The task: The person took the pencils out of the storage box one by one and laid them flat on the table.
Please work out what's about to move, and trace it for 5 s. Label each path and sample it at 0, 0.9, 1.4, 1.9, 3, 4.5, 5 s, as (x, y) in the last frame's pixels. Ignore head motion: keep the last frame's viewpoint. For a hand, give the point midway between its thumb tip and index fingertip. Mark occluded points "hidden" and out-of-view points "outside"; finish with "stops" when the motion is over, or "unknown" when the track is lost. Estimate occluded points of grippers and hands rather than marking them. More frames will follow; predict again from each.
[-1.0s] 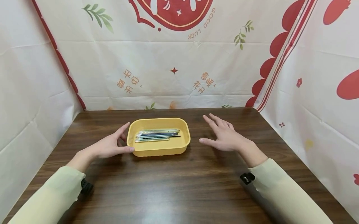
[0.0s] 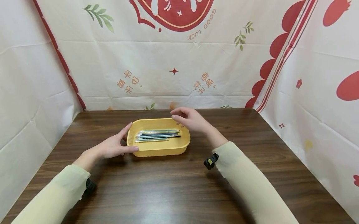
right hand: (177, 116) (160, 133) (163, 139) (167, 141) (167, 141) (161, 140) (162, 139)

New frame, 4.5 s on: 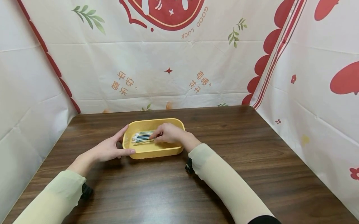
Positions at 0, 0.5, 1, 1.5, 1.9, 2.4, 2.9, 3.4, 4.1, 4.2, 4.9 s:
yellow pencil: (150, 142) (149, 140) (152, 135) (158, 126) (173, 120) (194, 117) (204, 113) (205, 117) (205, 121) stops
right hand: (158, 141) (158, 140) (157, 136) (166, 127) (182, 122) (202, 118) (211, 113) (212, 117) (211, 121) stops

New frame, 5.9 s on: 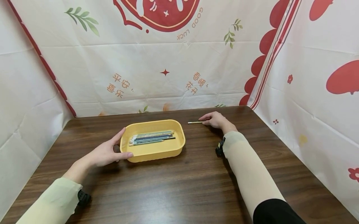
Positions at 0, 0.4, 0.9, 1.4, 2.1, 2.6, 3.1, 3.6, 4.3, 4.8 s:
right hand: (207, 121) (207, 115) (203, 113) (190, 117) (170, 122) (160, 128) (154, 134) (156, 143) (156, 146) (156, 146)

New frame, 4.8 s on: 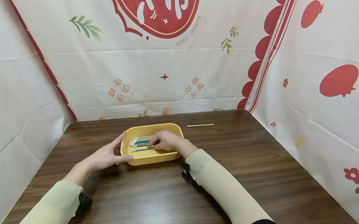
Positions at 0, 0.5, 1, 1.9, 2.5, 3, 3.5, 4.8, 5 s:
teal pencil: (148, 149) (149, 150) (150, 147) (150, 140) (154, 128) (175, 122) (195, 118) (200, 128) (200, 128)
right hand: (156, 148) (157, 149) (154, 149) (152, 142) (160, 129) (182, 122) (201, 118) (205, 128) (205, 127)

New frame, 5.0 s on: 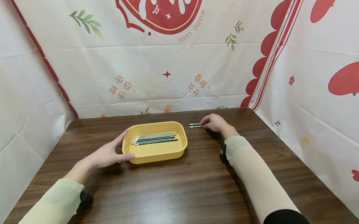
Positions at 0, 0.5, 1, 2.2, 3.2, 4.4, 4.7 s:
right hand: (208, 126) (208, 126) (208, 125) (173, 121) (157, 136) (160, 145) (159, 147)

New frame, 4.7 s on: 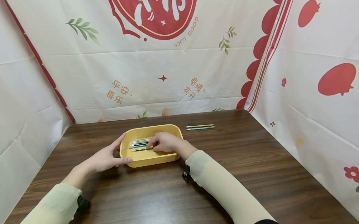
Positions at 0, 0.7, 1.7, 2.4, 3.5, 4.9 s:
black pencil: (151, 148) (153, 149) (150, 132) (180, 123) (203, 131) (203, 131)
right hand: (156, 149) (157, 149) (153, 133) (182, 123) (207, 131) (206, 130)

